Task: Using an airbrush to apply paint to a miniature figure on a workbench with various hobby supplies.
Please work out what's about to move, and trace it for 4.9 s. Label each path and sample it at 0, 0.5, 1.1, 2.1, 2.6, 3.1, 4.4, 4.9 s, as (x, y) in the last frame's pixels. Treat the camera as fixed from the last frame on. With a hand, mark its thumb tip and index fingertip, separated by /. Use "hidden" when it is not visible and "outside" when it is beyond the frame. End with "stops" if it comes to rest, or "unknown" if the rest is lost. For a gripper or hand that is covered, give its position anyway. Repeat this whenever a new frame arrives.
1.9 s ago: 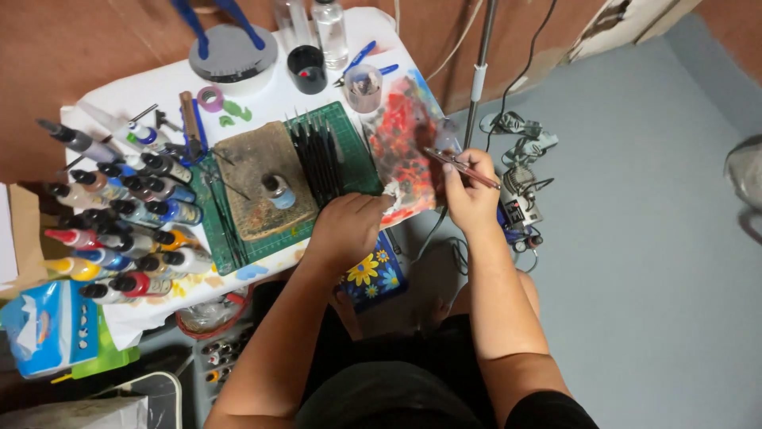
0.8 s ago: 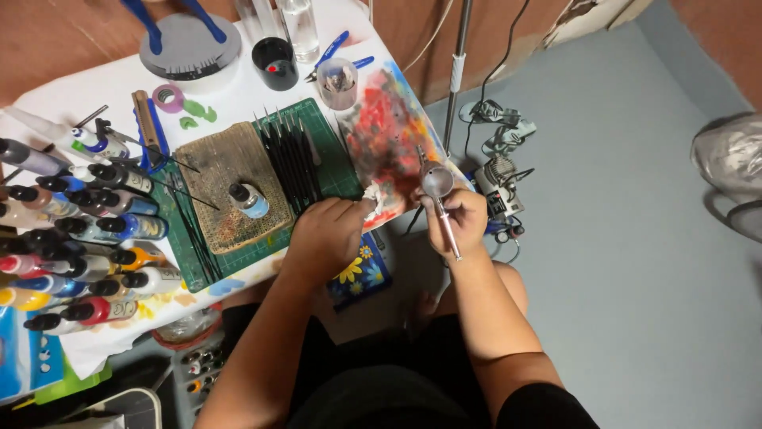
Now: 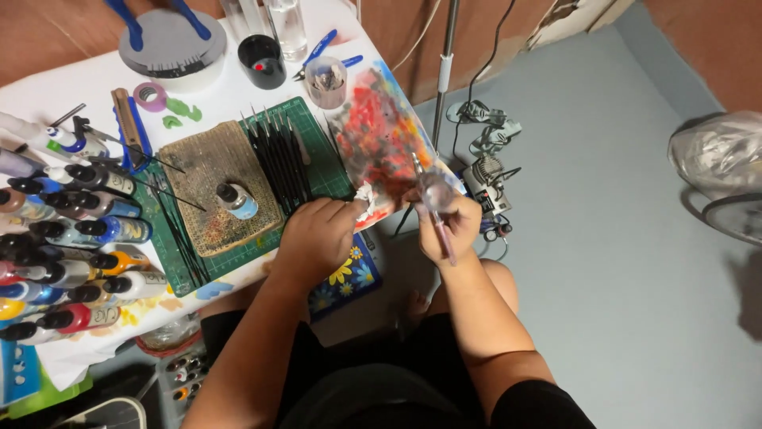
airbrush with red handle: (436, 214) (430, 185) (438, 185) (447, 182) (449, 182) (448, 183) (428, 188) (426, 181)
crumpled white tissue: (364, 199) (362, 198) (363, 196) (363, 196) (363, 195) (362, 194) hidden (324, 150)
clear bottle of liquid: (289, 29) (289, 29) (289, 29) (289, 29) (289, 29) (289, 29) (289, 29) (317, 33)
left hand: (349, 221)/(360, 210) (343, 218)/(360, 206) (347, 219)/(360, 205) (348, 219)/(361, 205) (347, 218)/(361, 205) (349, 219)/(360, 206) (324, 100)/(311, 93) outside
right hand: (412, 205)/(426, 213) (422, 186)/(424, 174) (430, 185)/(433, 175) (441, 183)/(441, 172) (443, 181)/(445, 168) (441, 180)/(445, 170) (419, 185)/(408, 185) (424, 186)/(408, 183)

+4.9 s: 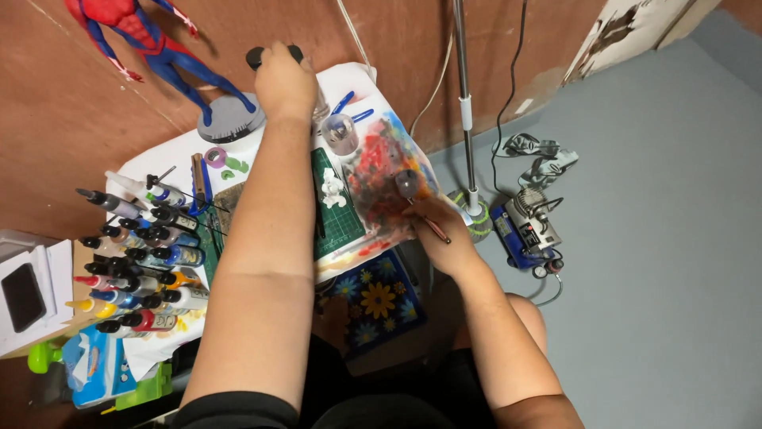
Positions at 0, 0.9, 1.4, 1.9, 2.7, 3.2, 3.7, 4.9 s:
airbrush with red handle: (420, 214) (429, 204) (430, 205) (395, 171) (384, 167) (381, 170) (382, 169) (430, 212)
clear bottle of liquid: (317, 101) (338, 159) (353, 190) (345, 193) (353, 182) stops
black bottle cap: (294, 54) (328, 107) (348, 150) (344, 154) (349, 152) (348, 154) (345, 148) (337, 233)
left hand: (305, 59)/(286, 54) (346, 109)/(323, 86) (363, 161)/(347, 132) (353, 159)/(351, 130) (360, 158)/(343, 125) (371, 159)/(348, 134) (366, 154)/(336, 137) (315, 191)/(319, 195)
right hand: (418, 219)/(405, 217) (427, 207)/(431, 207) (428, 206)/(429, 197) (364, 202)/(389, 182) (353, 170)/(381, 158) (351, 174)/(380, 162) (351, 176)/(378, 165) (403, 214)/(425, 206)

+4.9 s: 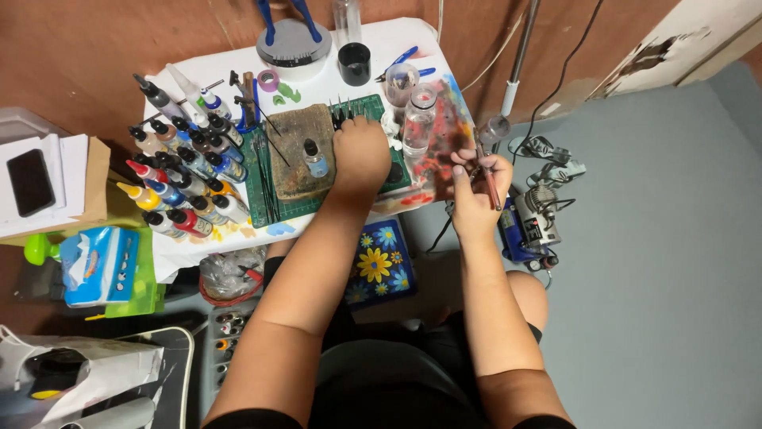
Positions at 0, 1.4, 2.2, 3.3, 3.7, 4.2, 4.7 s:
airbrush with red handle: (487, 169) (489, 176) (466, 181) (461, 183) (463, 182) (466, 180) (479, 174)
translucent plastic dropper: hidden hidden (419, 73) hidden hidden hidden (367, 137)
left hand: (368, 131)/(371, 137) (391, 78)/(404, 77) (396, 68)/(401, 59) (429, 122)/(449, 114) (385, 123)/(401, 121) (367, 130)/(371, 135) (403, 198)/(393, 196)
right hand: (460, 166)/(484, 163) (484, 178)/(492, 175) (458, 182)/(456, 180) (454, 182)/(449, 181) (456, 181)/(452, 180) (459, 178)/(463, 170) (475, 175)/(481, 161)

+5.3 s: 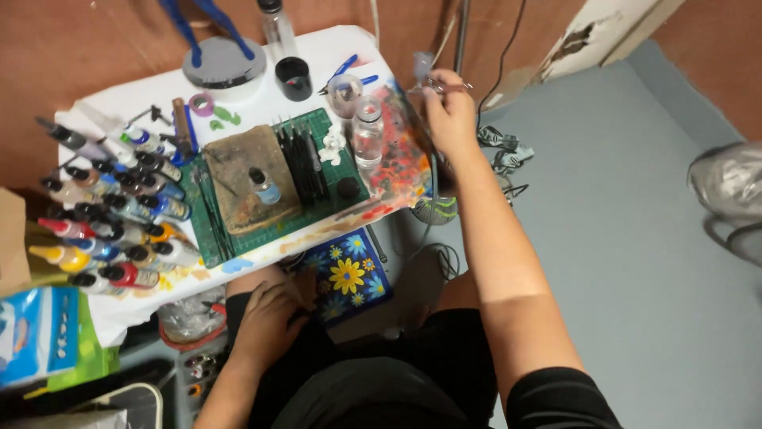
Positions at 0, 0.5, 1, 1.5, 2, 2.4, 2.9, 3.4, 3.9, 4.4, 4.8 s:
airbrush with red handle: (438, 87) (405, 79) (404, 80) (407, 78) (401, 81) (405, 79) (410, 80) (411, 81) (411, 80) (404, 82) (405, 82)
left hand: (305, 321)/(301, 309) (295, 309)/(298, 305) stops
right hand: (429, 90)/(429, 76) (404, 83)/(399, 79) (402, 83)/(401, 78) (404, 81)/(405, 79) (401, 85)/(397, 79) (402, 84)/(402, 79) (406, 84)/(409, 81) (406, 85)/(408, 81) (405, 85)/(407, 84) (399, 87)/(396, 81) (400, 87)/(405, 85)

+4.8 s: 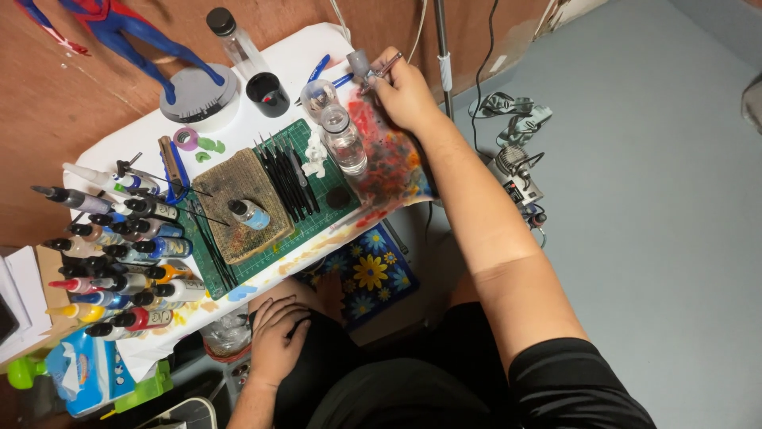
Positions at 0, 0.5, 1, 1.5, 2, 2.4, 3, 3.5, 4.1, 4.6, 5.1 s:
airbrush with red handle: (377, 73) (376, 74) (374, 75) (384, 70) (389, 54) (391, 58) (405, 71) (407, 67) (400, 67) (364, 65) (365, 67)
right hand: (374, 79)/(378, 76) (372, 80)/(374, 77) (371, 83)/(374, 79) (380, 76)/(385, 75) (381, 59)/(385, 57) (384, 60)/(390, 59) (400, 75)/(407, 74) (401, 71)/(408, 71) (392, 72)/(390, 66) (361, 72)/(367, 70) (358, 73)/(364, 71)

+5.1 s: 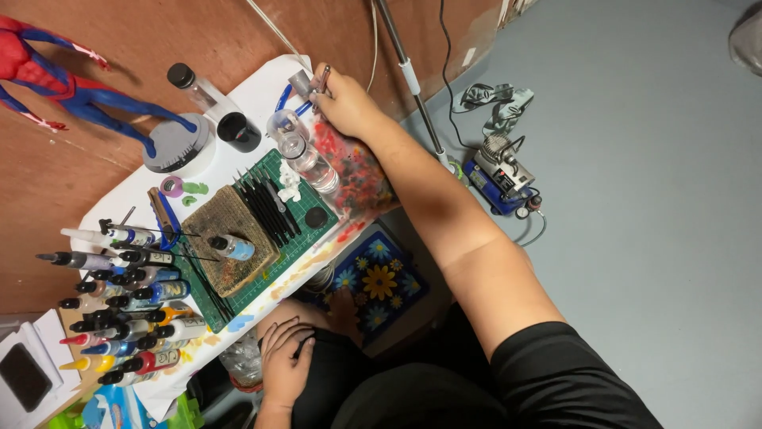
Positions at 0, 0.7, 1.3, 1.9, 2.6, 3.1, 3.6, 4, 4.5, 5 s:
airbrush with red handle: (318, 87) (318, 88) (318, 89) (322, 87) (330, 79) (339, 68) (333, 65) (329, 62) (330, 62) (359, 75)
right hand: (313, 94)/(318, 91) (313, 94)/(320, 92) (312, 96)/(317, 94) (317, 94)/(322, 90) (325, 84)/(327, 82) (333, 71)/(332, 65) (328, 69)/(334, 69) (324, 66)/(332, 66) (323, 66)/(333, 65) (353, 80)/(347, 70)

